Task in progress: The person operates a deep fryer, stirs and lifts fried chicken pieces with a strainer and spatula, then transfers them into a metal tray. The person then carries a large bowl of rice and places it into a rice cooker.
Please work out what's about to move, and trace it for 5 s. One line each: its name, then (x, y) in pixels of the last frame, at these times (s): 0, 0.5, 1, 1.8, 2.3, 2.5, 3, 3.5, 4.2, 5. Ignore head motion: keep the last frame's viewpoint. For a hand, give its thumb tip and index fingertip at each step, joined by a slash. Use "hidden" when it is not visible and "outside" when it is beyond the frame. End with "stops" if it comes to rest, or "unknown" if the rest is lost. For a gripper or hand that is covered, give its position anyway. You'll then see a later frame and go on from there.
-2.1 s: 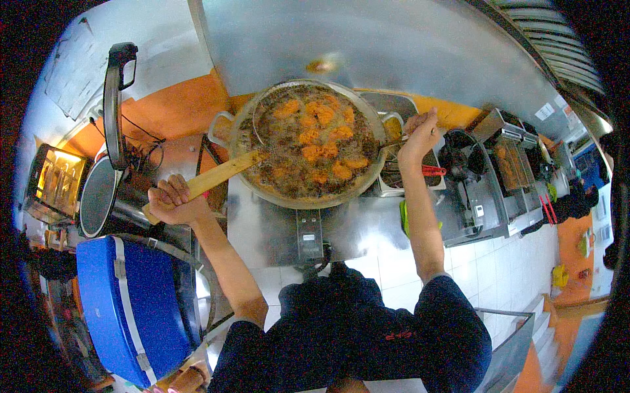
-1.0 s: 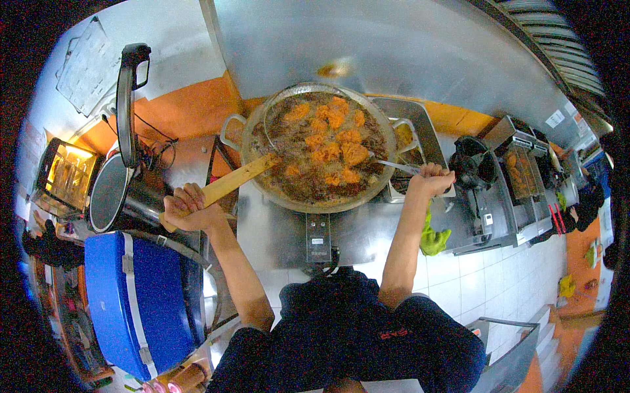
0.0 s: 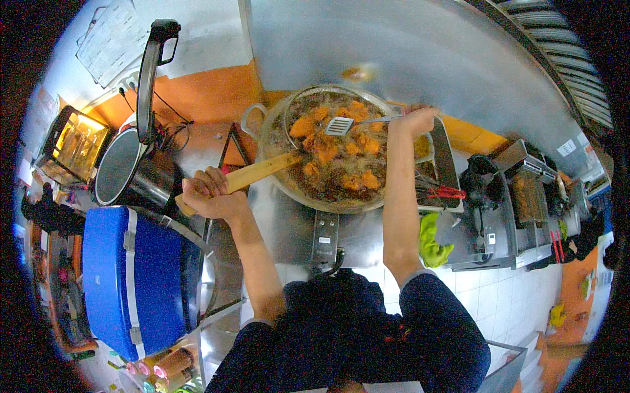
wire strainer with wooden handle: (290, 159) (299, 143) (289, 136) (299, 143) (292, 145) (292, 149) (286, 142) (291, 138) (291, 137) (300, 142)
slotted metal spatula: (368, 121) (424, 149) (409, 170) (401, 182) (384, 179) (379, 173) (391, 173) (390, 188) (382, 186) (380, 200)
batch of fried chicken pieces: (333, 138) (343, 129) (343, 129) (343, 132) (329, 133) (329, 133) (329, 133) (333, 127) (329, 126) (339, 130)
left hand: (179, 182)/(198, 190) (183, 154)/(200, 169) (172, 144)/(187, 158) (184, 162)/(199, 174) (181, 163)/(196, 176) (180, 167)/(197, 180) (176, 152)/(191, 167) (172, 145)/(186, 160) (174, 145)/(189, 161) (180, 153)/(196, 168)
right hand: (440, 108)/(425, 109) (479, 131)/(466, 134) (456, 152)/(444, 160) (449, 166)/(439, 173) (389, 176)/(394, 176) (380, 171)/(393, 168) (391, 177)/(400, 175) (401, 190)/(405, 187) (397, 189)/(400, 189) (404, 207)/(413, 208)

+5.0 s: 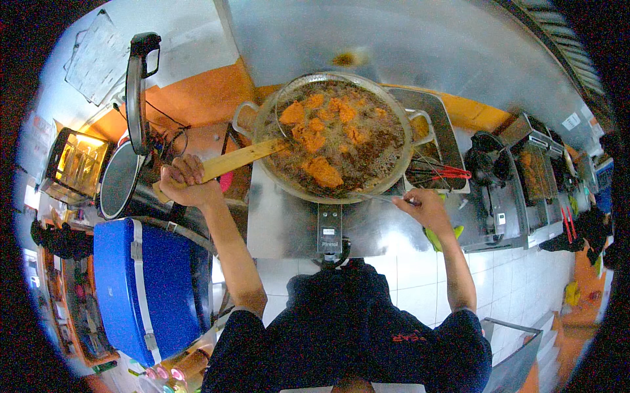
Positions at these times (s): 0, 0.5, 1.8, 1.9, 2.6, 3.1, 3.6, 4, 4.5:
wire strainer with wooden handle: (277, 145) (280, 149) (274, 147) (276, 144) (268, 149) (266, 158) (272, 160) (262, 156) (259, 154)
slotted metal spatula: (372, 196) (379, 164) (396, 181) (400, 178) (400, 152) (405, 155) (411, 165) (377, 181) (340, 183)
batch of fried chicken pieces: (320, 128) (327, 130) (325, 130) (329, 127) (317, 122) (321, 126) (322, 132) (322, 132) (311, 137)
left hand: (161, 170)/(178, 182) (162, 174)/(180, 189) (161, 173)/(180, 187) (162, 168)/(181, 182) (159, 179)/(178, 192) (157, 187)/(176, 201) (165, 183)/(183, 195) (153, 167)/(168, 176) (147, 155)/(159, 168)
right hand: (397, 203)/(408, 203) (412, 176)/(426, 175) (416, 187)/(429, 186) (422, 187)/(434, 187) (431, 168)/(447, 170) (427, 167)/(443, 168) (431, 173)/(447, 174) (380, 184)/(399, 181) (355, 187)/(371, 182)

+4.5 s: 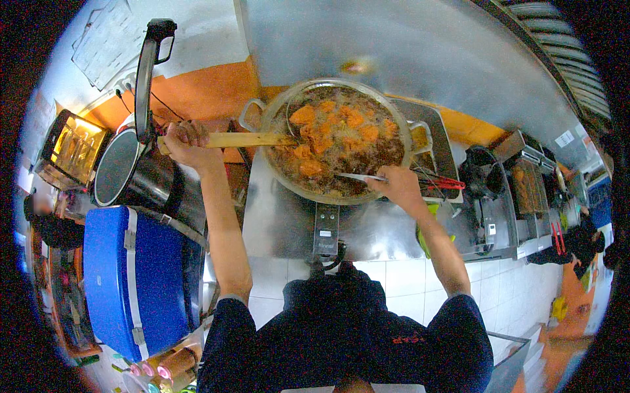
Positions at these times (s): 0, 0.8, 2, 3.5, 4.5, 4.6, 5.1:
slotted metal spatula: (354, 177) (345, 179) (373, 133) (312, 168) (317, 165) (317, 167) (330, 180)
left hand: (169, 126)/(181, 141) (163, 126)/(176, 142) (170, 125)/(183, 141) (166, 97)/(173, 113) (169, 100)/(180, 112) (171, 100)/(181, 110) (172, 96)/(180, 115)
right hand: (369, 181)/(383, 178) (366, 188)/(383, 186) (405, 147)/(415, 152) (337, 194)/(329, 176) (331, 190)/(325, 177) (334, 187)/(330, 175) (372, 198)/(363, 186)

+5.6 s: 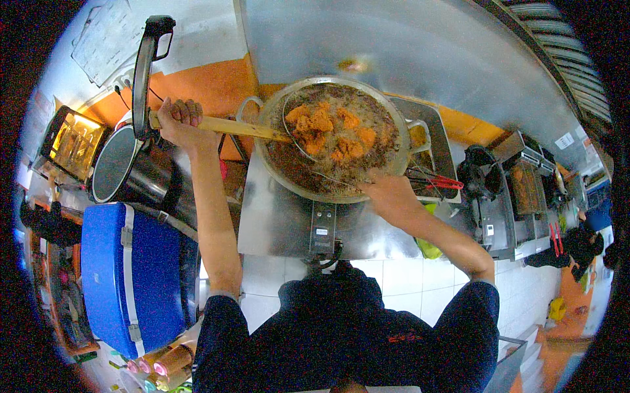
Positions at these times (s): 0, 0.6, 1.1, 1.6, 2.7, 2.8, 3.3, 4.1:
wire strainer with wooden handle: (277, 136) (287, 131) (284, 121) (283, 120) (273, 130) (274, 130) (279, 130) (270, 133)
slotted metal spatula: (337, 181) (362, 185) (344, 161) (353, 157) (374, 169) (375, 170) (360, 165) (343, 165)
batch of fried chicken pieces: (330, 129) (339, 129) (338, 116) (336, 117) (320, 121) (321, 121) (326, 121) (318, 123)
left hand: (165, 99)/(175, 117) (171, 94)/(180, 116) (169, 89)/(179, 110) (171, 89)/(181, 107) (166, 110)/(176, 128) (167, 109)/(176, 128) (165, 108)/(176, 122) (158, 115)/(169, 127)
right hand: (374, 195)/(361, 184) (404, 202)/(390, 189) (361, 181)/(357, 173) (370, 174)/(365, 168) (408, 170)/(404, 165) (409, 172)/(405, 166) (398, 176)/(399, 168) (380, 168)/(377, 162)

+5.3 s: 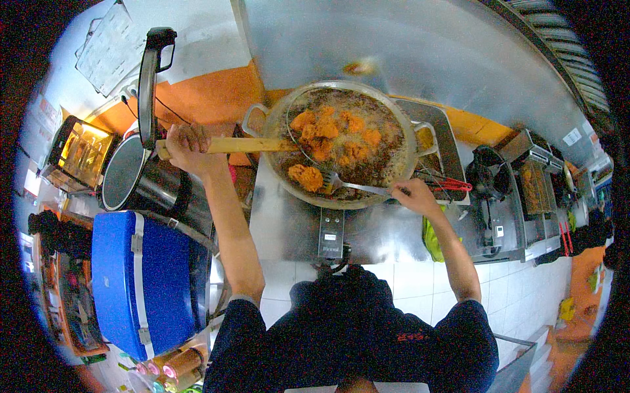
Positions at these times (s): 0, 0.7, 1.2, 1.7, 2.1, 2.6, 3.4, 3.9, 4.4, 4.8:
wire strainer with wooden handle: (285, 145) (274, 143) (268, 172) (290, 163) (283, 160) (283, 164) (314, 155) (352, 142) (377, 119) (356, 122)
slotted metal spatula: (358, 187) (398, 114) (361, 86) (401, 95) (423, 125) (407, 111) (432, 123) (454, 128) (457, 131) (451, 123)
batch of fried chicken pieces: (334, 135) (327, 122) (322, 139) (348, 129) (338, 126) (338, 126) (371, 119) (401, 112) (412, 89) (400, 87)
left hand: (170, 125)/(181, 143) (162, 133)/(172, 139) (158, 181)/(172, 187) (165, 176)/(180, 184) (162, 178)/(177, 188) (162, 182)/(179, 196) (186, 197)/(203, 205) (232, 173)/(250, 184) (263, 188)/(279, 206) (200, 197)/(223, 214)
right hand: (391, 192)/(393, 189) (429, 123)/(431, 124) (388, 90)/(396, 86) (427, 106)/(435, 105) (439, 129)/(446, 131) (425, 125)/(432, 129) (452, 135)/(454, 136) (467, 139)/(468, 150) stops

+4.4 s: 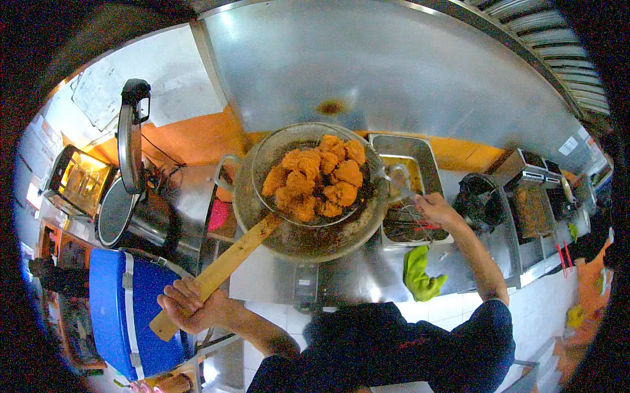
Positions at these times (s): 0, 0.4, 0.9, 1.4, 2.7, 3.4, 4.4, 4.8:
wire strainer with wooden handle: (270, 223) (232, 242) (199, 281) (163, 282) (164, 325) (174, 324) (186, 323) (187, 318)
slotted metal spatula: (406, 193) (389, 191) (398, 186) (392, 187) (387, 206) (398, 197) (407, 196) (404, 200)
batch of fried chicken pieces: (315, 178) (275, 198) (235, 241) (190, 254) (183, 318) (200, 316) (220, 314) (223, 309)
left hand: (163, 302)/(178, 310) (132, 304)/(147, 313) (100, 338)/(119, 345) (75, 326)/(92, 331) (96, 367)/(106, 363) (95, 375)/(106, 369) (96, 381)/(105, 376) (96, 381)/(100, 373)
right hand: (415, 197)/(423, 211) (407, 203)/(411, 220) (420, 217)/(418, 233) (415, 218)/(412, 226) (415, 238)/(415, 253) (428, 228)/(428, 245) (436, 227)/(433, 242) (434, 231)/(431, 249)

